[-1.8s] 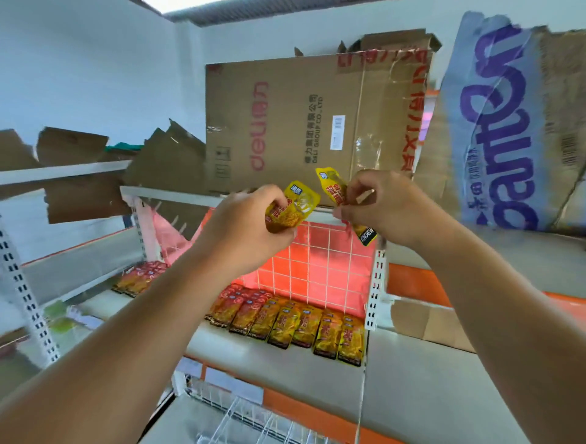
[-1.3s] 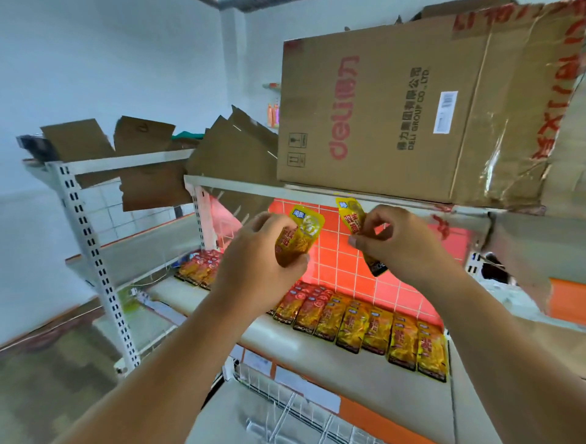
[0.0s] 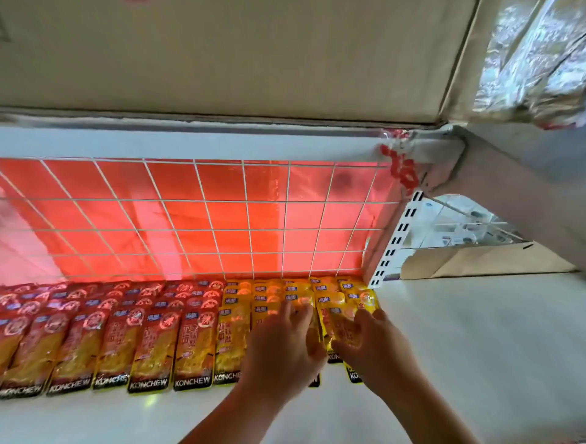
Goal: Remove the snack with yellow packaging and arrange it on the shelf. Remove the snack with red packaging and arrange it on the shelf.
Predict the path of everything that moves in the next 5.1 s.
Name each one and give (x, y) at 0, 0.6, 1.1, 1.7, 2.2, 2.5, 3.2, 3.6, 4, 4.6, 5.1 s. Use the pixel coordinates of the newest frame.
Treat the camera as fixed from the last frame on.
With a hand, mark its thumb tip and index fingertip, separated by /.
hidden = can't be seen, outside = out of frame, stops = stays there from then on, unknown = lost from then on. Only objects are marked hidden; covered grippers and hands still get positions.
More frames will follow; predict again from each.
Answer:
yellow snack packet: (303, 320) (307, 330) (305, 336) (308, 336) (303, 349) (303, 349) (303, 349) hidden hidden hidden hidden
yellow snack packet: (342, 328) (338, 328) (332, 330) (334, 334) (338, 341) (338, 341) (338, 341) hidden hidden hidden hidden
left hand: (324, 338)/(313, 298) (307, 350)/(303, 319) (311, 360)/(302, 333) (312, 358)/(302, 330) (308, 321)/(303, 293) (312, 270)/(312, 237) outside unknown
right hand: (331, 339)/(348, 324) (324, 338)/(345, 323) (310, 335)/(339, 324) (312, 342)/(335, 321) (325, 305)/(347, 300) (319, 258)/(332, 246) outside unknown

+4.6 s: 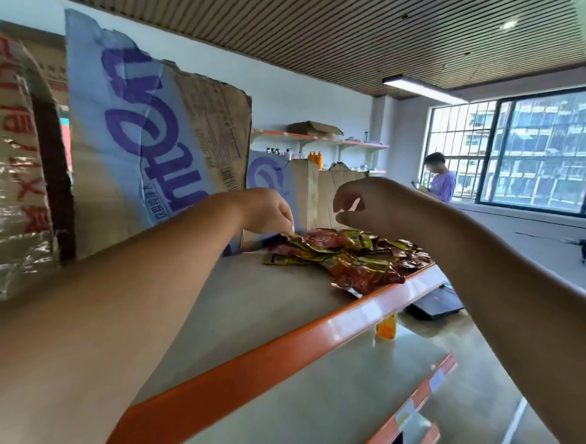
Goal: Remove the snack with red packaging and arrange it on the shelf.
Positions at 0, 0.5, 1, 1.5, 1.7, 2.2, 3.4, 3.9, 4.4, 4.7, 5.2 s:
red snack packet: hidden (297, 251) (304, 253) (268, 259) (248, 267) (244, 272) hidden hidden (242, 281) (247, 279) (144, 339)
red snack packet: (359, 279) (359, 279) (359, 279) (359, 279) (359, 279) (358, 282) hidden hidden (311, 284) (299, 280) (243, 311)
left hand: (294, 228)/(295, 231) (302, 232)/(296, 235) (306, 263)/(306, 257) (266, 255)/(261, 256) (248, 261)/(240, 264) (249, 265)/(230, 267) unknown
right hand: (334, 217)/(333, 213) (308, 217)/(303, 220) (296, 230)/(291, 232) (293, 243)/(290, 242) (293, 260)/(288, 251) (346, 288)/(319, 286) unknown

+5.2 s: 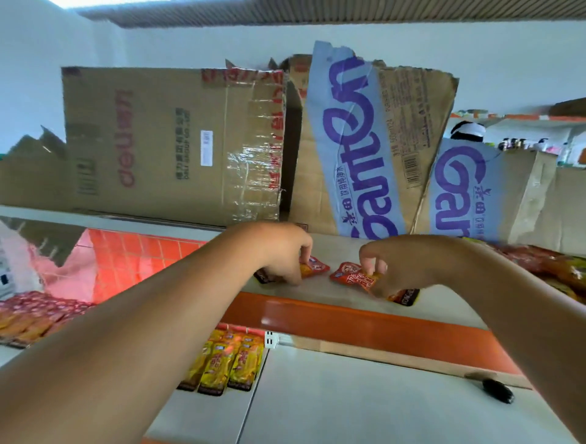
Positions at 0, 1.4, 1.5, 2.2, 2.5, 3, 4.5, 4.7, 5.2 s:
red snack packet: (302, 269) outside outside outside outside outside outside outside outside
red snack packet: (375, 283) (23, 308) (36, 310) (35, 329) (14, 330) outside stops
left hand: (298, 279)/(307, 261) outside outside outside outside outside outside outside outside
right hand: (367, 298)/(365, 277) (7, 324)/(34, 312) (17, 322)/(46, 307) (25, 334)/(47, 322) (1, 335)/(27, 322) outside/(3, 319) outside/(12, 322) outside/(13, 322) outside/(8, 298)

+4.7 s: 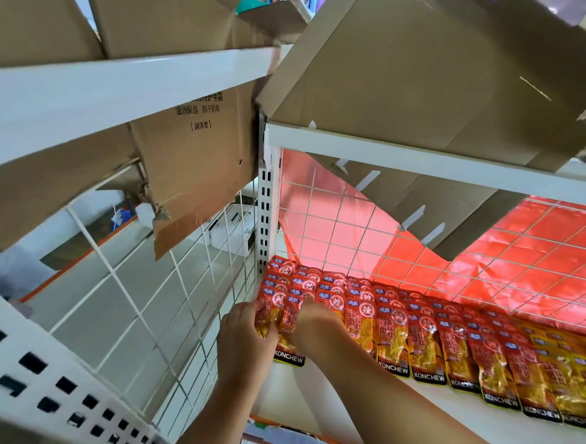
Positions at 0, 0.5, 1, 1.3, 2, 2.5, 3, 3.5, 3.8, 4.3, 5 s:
left hand: (277, 321)/(260, 301) (288, 314)/(279, 296) (439, 289)/(430, 253) outside unknown
right hand: (305, 343)/(308, 312) (308, 306)/(318, 287) (454, 291)/(465, 250) outside unknown

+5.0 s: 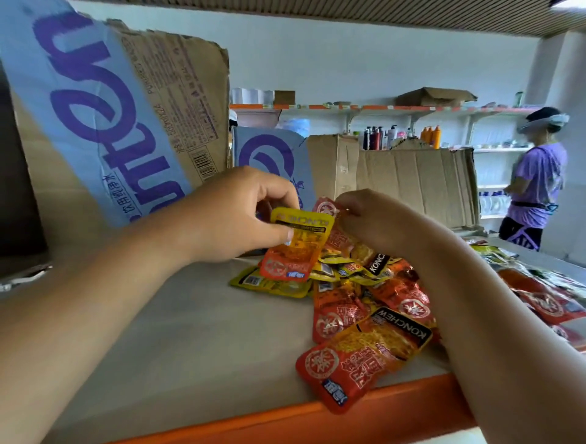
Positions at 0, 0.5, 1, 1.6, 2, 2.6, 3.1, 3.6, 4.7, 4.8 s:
red snack packet: (296, 244) (281, 316) (248, 313) (220, 264) outside outside outside outside hidden outside
red snack packet: (350, 241) (360, 270) (356, 269) (300, 229) (155, 246) outside outside outside outside outside
left hand: (293, 234)/(292, 229) (284, 320)/(260, 309) (270, 330)/(255, 301) (228, 280)/(232, 247) (11, 331)/(7, 273) outside outside outside outside outside
right hand: (331, 213)/(336, 228) (344, 251)/(348, 245) (336, 278)/(337, 254) (298, 248)/(302, 228) (143, 282)/(159, 254) outside outside outside outside outside

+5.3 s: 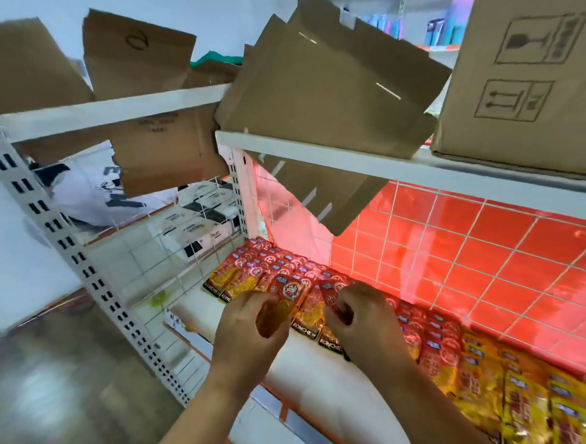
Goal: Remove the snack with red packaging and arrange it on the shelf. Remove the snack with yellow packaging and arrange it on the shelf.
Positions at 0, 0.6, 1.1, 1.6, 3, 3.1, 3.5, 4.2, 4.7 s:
red snack packet: (280, 305) (262, 283) (261, 283) (258, 288) (252, 286) (252, 286) hidden hidden hidden
red snack packet: (337, 304) (289, 289) (268, 284) (265, 286) (262, 288) (262, 288) hidden hidden hidden
left hand: (288, 321)/(278, 301) (269, 298)/(263, 280) (270, 298)/(267, 279) (262, 303)/(267, 291) (303, 288)/(311, 268) (330, 296)/(339, 272) unknown
right hand: (327, 309)/(352, 319) (292, 302)/(304, 313) (277, 298)/(284, 305) (272, 288)/(282, 291) (314, 294)/(322, 287) (345, 302)/(355, 290) unknown

